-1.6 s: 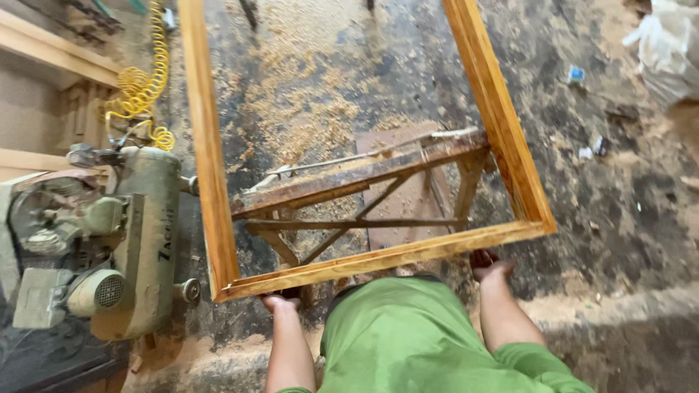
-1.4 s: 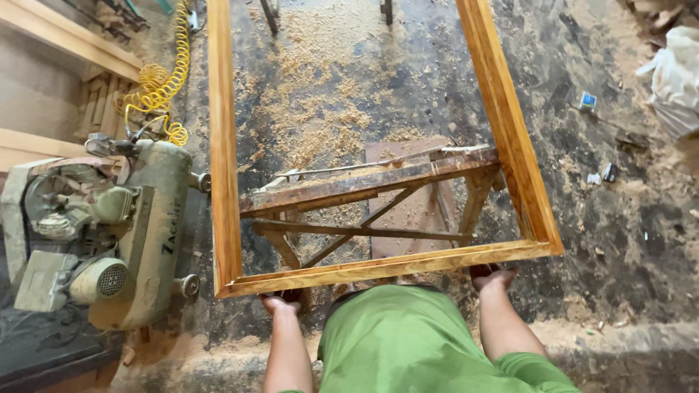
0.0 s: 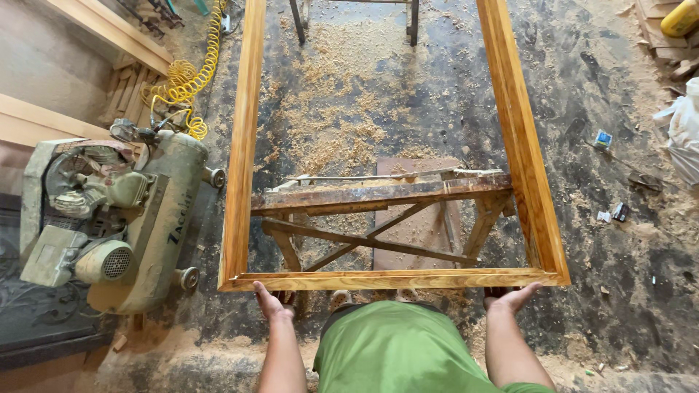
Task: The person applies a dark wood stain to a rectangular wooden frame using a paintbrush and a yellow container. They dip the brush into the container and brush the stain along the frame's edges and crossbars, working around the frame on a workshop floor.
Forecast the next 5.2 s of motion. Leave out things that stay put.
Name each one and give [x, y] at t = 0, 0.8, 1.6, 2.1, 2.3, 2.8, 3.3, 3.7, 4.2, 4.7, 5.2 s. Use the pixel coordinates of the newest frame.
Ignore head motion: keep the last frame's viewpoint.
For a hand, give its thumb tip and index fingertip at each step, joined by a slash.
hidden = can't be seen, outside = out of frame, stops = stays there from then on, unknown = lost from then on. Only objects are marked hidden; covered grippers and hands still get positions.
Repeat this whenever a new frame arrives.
left hand: [251, 278]/[255, 279] [252, 279]/[257, 277] [249, 288]/[270, 282] [249, 288]/[271, 281] [248, 289]/[273, 280] [248, 287]/[275, 276] [247, 286]/[274, 275] [248, 287]/[269, 282] [236, 289]/[255, 276] [227, 291]/[246, 281] [223, 295]/[243, 279]
right hand: [547, 283]/[523, 269] [545, 284]/[519, 272] [547, 283]/[521, 268] [547, 283]/[522, 268] [546, 283]/[522, 269] [546, 282]/[518, 270] [545, 283]/[520, 271] [544, 283]/[523, 274] [557, 286]/[530, 266] [566, 287]/[539, 267] [570, 283]/[546, 262]

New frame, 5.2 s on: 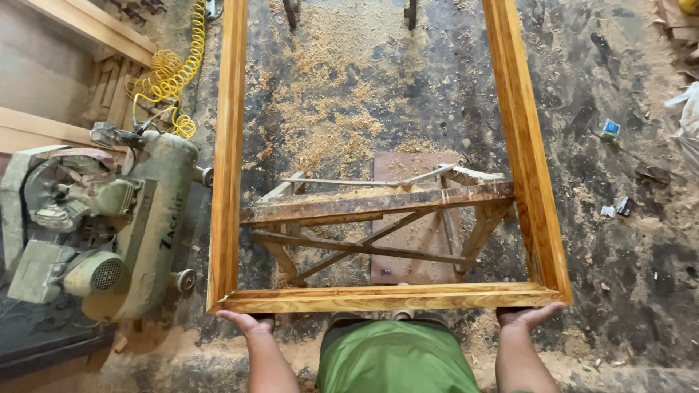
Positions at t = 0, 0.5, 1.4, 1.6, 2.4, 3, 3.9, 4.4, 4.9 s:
rectangular wooden frame: [390, 298] [397, 302] [192, 361] [176, 316] outside outside [566, 304] [410, 279] [402, 278]
left hand: [213, 316]/[235, 295] [214, 316]/[236, 295] outside outside unknown
right hand: [572, 305]/[548, 277] [578, 304]/[551, 279] [406, 297]/[373, 283] [403, 291]/[361, 285] outside outside outside/[675, 293] [524, 283]/[502, 256] [524, 269]/[493, 255]

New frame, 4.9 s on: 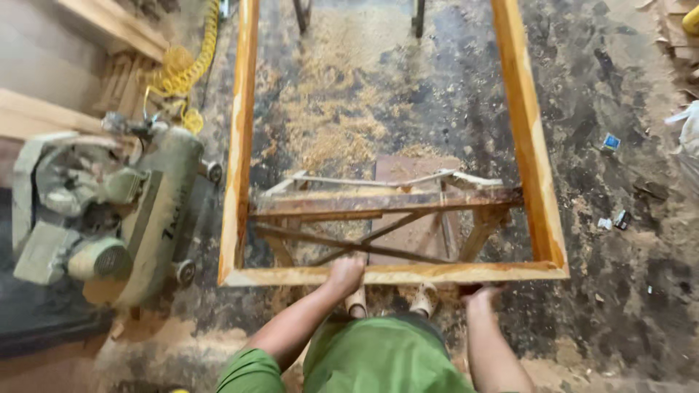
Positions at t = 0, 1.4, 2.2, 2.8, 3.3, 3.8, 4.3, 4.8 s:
rectangular wooden frame: [395, 274] [373, 263] stops
yellow stain container: hidden outside outside outside outside [109, 346] [132, 286] [156, 221]
yellow-handled paintbrush: hidden outside outside outside outside [78, 340] [122, 276] [174, 244]
left hand: [358, 272]/[357, 263] outside outside outside outside [95, 368]/[101, 381] [105, 299]/[114, 309] [134, 221]/[133, 230]
right hand: [513, 271]/[484, 256] outside [177, 368]/[186, 370] [145, 377]/[148, 378] outside [93, 345]/[104, 336] [150, 273]/[153, 275] [195, 259]/[184, 263]

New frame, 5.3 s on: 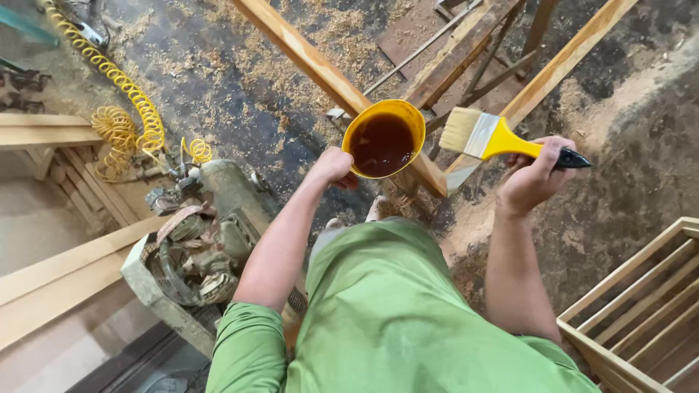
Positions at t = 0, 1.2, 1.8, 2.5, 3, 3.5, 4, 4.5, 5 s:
yellow stain container: [383, 140] [395, 133] [395, 125] [393, 150] [400, 156] [462, 189] [477, 223] [463, 221] [439, 215]
yellow-handled paintbrush: [499, 139] [426, 122] [426, 122] [435, 145] [454, 154] [529, 156] [514, 197] [517, 190] [515, 161]
left hand: [347, 161]/[355, 171] [362, 142]/[353, 124] [362, 135]/[365, 111] [368, 163]/[355, 131] [382, 174]/[361, 138] [448, 218]/[401, 192] [476, 253]/[417, 238] [459, 248]/[409, 231] [431, 244]/[392, 228]
right hand: [557, 141]/[539, 148] [455, 109]/[448, 116] [456, 109]/[450, 116] [440, 138]/[449, 138] [464, 148]/[471, 148] [537, 142]/[542, 138] [505, 187]/[511, 180] [525, 174]/[529, 173] [542, 136]/[545, 138]

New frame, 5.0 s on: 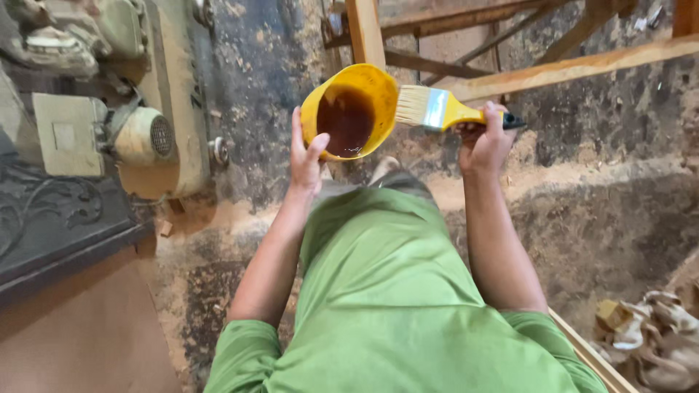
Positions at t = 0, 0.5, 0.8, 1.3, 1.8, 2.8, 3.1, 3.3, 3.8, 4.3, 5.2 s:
yellow stain container: [349, 114] [339, 105] [332, 119] [310, 130] [419, 110] [476, 106] [534, 85] [584, 72] [655, 63] [673, 62] [617, 89]
yellow-handled paintbrush: [451, 111] [456, 93] [576, 79] [392, 100] [657, 63] [678, 46] [604, 57] [696, 40] outside outside outside
left hand: [323, 137]/[298, 108] [315, 143]/[296, 107] [307, 158]/[305, 130] [286, 167]/[283, 132] [404, 142]/[390, 107] [457, 131]/[448, 109] [521, 108]/[508, 82] [578, 94]/[558, 68] [657, 83]/[627, 60] [681, 83]/[647, 58] [620, 123]/[586, 96]
right hand: [488, 103]/[488, 106] [481, 85]/[483, 88] [591, 68]/[588, 72] [404, 89]/[408, 91] [678, 49]/[677, 56] [696, 41]/[687, 49] [620, 54]/[618, 54] outside outside outside outside

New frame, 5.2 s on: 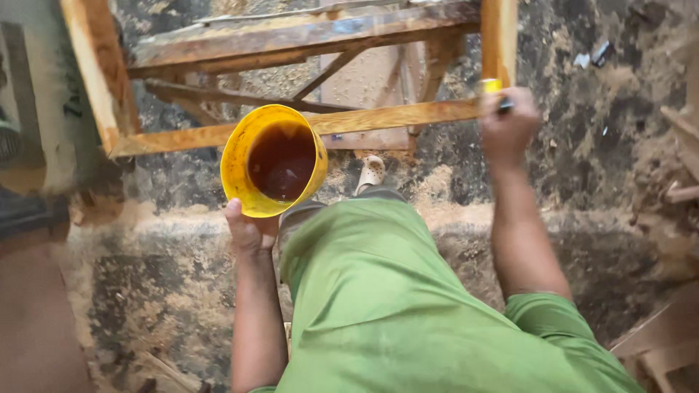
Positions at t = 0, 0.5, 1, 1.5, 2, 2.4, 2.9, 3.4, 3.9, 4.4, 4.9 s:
yellow stain container: [273, 162] [182, 216] [115, 236] [55, 260] [3, 201] outside outside outside outside outside outside
yellow-handled paintbrush: [493, 90] [224, 139] [289, 134] [133, 152] [41, 45] [67, 114] [15, 46] [45, 58] [78, 102] [45, 29] [60, 148]
left hand: [235, 201]/[250, 165] [153, 256]/[163, 219] [87, 278]/[100, 238] [30, 302]/[46, 258] outside outside outside outside outside outside outside
right hand: [495, 94]/[499, 97] [219, 143]/[232, 141] [293, 123]/[299, 126] [131, 135]/[144, 135] [41, 47]/[51, 47] [54, 94]/[68, 95] [18, 45]/[24, 52] [54, 55]/[57, 60] [95, 105]/[93, 107] [32, 27]/[38, 39] [70, 154]/[60, 157]

